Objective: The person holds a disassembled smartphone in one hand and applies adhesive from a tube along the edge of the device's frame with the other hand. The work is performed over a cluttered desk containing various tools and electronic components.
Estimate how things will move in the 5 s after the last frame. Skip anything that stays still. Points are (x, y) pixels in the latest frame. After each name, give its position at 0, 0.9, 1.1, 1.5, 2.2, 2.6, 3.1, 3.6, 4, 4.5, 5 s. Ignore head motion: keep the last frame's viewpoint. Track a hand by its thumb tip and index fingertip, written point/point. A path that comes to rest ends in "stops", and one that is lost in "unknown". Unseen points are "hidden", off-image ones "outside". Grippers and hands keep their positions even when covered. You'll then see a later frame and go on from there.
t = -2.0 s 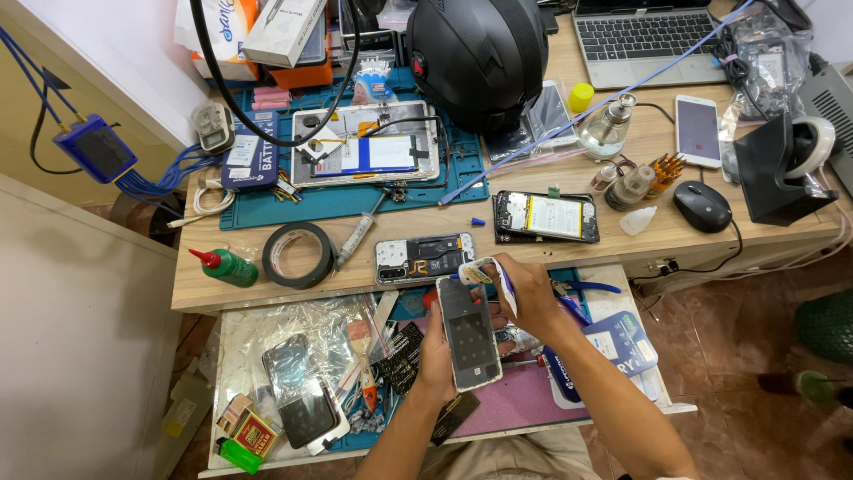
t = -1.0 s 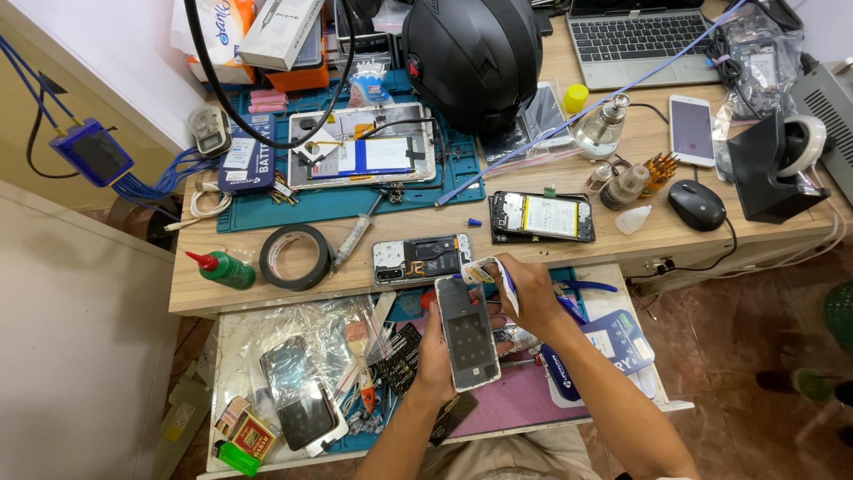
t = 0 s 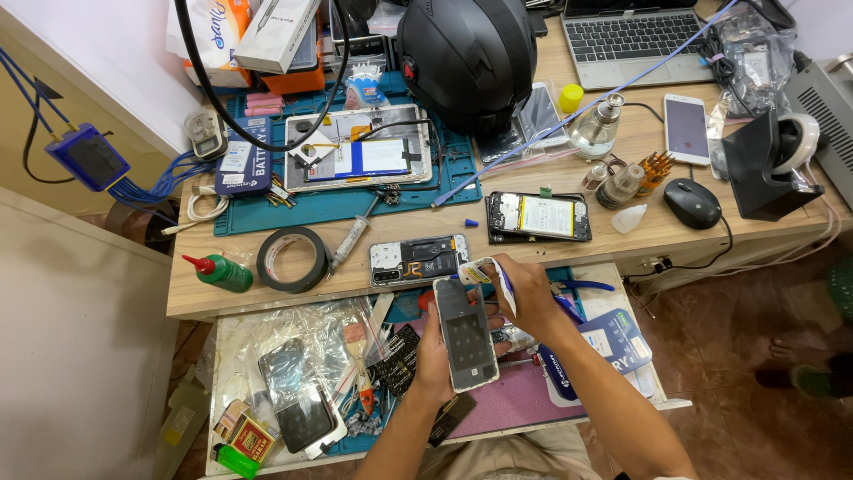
right hand: (489, 276)/(492, 283) (496, 277)/(499, 282) (496, 277)/(500, 283) (503, 283)/(500, 282) (498, 277)/(500, 282) (504, 276)/(508, 283) (502, 276)/(504, 284) (507, 279)/(507, 281) stops

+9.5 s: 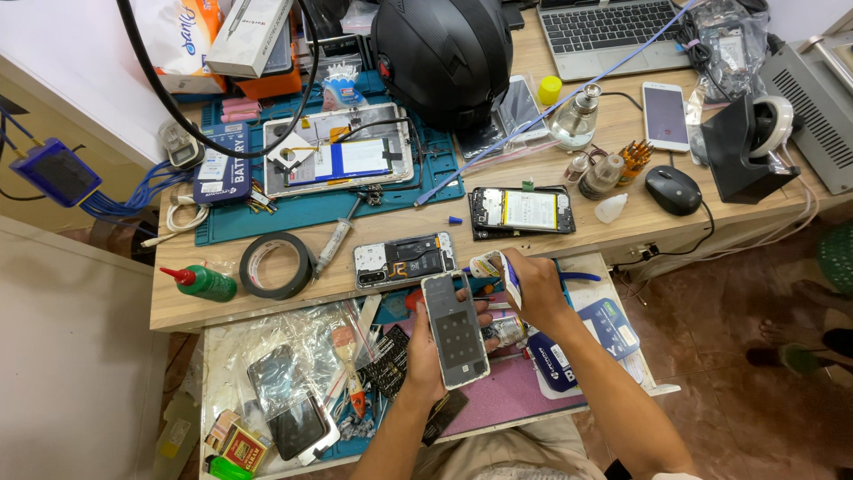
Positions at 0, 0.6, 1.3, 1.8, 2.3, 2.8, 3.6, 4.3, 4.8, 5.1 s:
blue and white adhesive tube: (503, 269) (503, 272) (506, 271) (504, 272) (508, 273) (513, 285) (513, 281) (512, 287) stops
right hand: (508, 284)/(503, 275) (507, 289)/(503, 281) (509, 289)/(506, 276) (502, 286)/(503, 279) (508, 282)/(504, 279) (503, 296)/(508, 283) (503, 288)/(513, 288) (499, 297)/(513, 295) (496, 304)/(507, 294) (494, 307)/(507, 290)

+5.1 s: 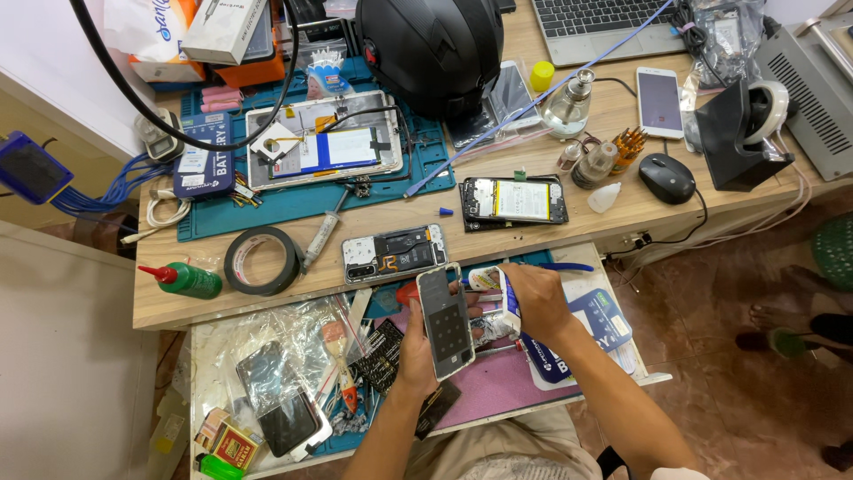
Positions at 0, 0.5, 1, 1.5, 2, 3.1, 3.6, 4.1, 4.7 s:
right hand: (486, 300)/(499, 283) (495, 287)/(501, 279) (491, 287)/(501, 278) (488, 296)/(501, 289) (486, 287)/(500, 295) (491, 280)/(503, 293) (493, 274)/(502, 283) (490, 280)/(500, 287) (489, 282)/(502, 290)

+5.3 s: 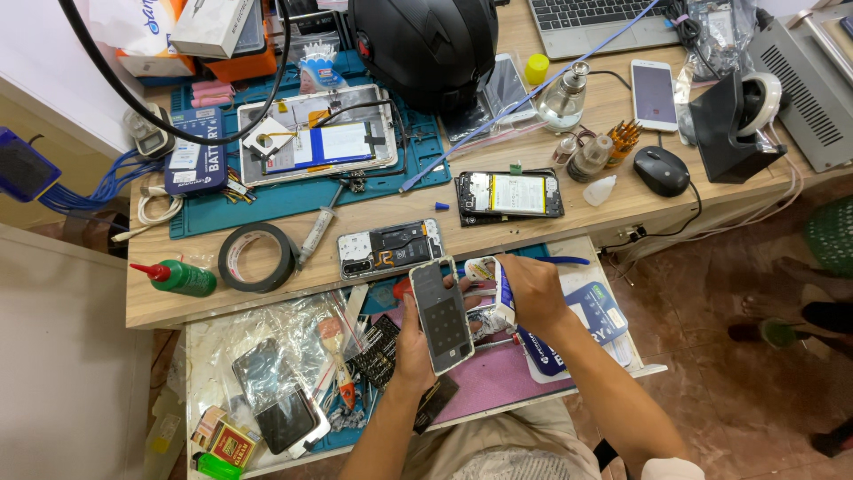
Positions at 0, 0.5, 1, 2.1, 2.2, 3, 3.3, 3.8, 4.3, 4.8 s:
blue and white adhesive tube: (497, 275) (498, 277) (498, 280) (497, 282) (497, 281) (499, 287) stops

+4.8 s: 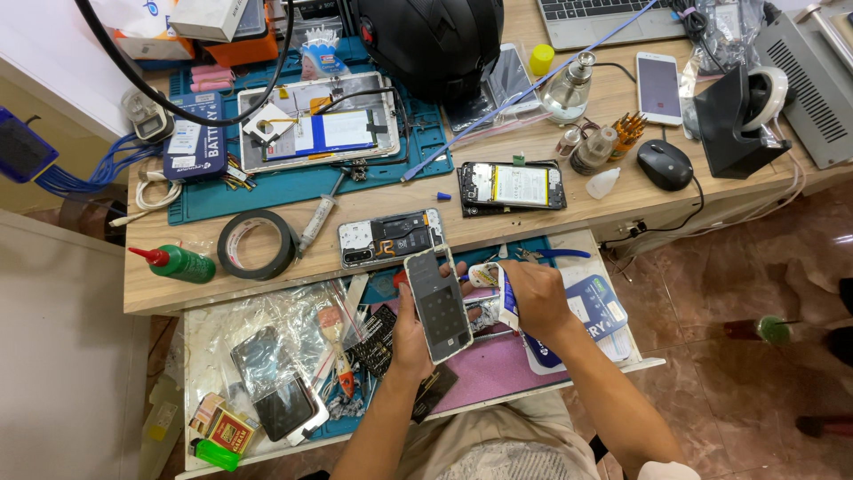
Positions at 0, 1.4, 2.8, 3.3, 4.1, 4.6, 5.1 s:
smartphone back cover: (437, 304) (437, 303) (436, 302) (435, 303) (435, 303) (385, 284) (337, 279)
blue and white adhesive tube: (501, 281) (500, 287) (500, 293) (500, 295) (501, 301) (506, 315) (466, 339)
left hand: (402, 292)/(452, 272) (403, 289)/(453, 270) (402, 290)/(450, 270) (401, 290)/(448, 269) (399, 291)/(447, 270) (341, 278)/(389, 247) (286, 277)/(333, 236)
right hand: (489, 281)/(499, 286) (482, 291)/(500, 293) (489, 296)/(498, 294) (484, 300)/(497, 293) (489, 308)/(498, 300) (514, 329)/(506, 317) (455, 352)/(461, 321)

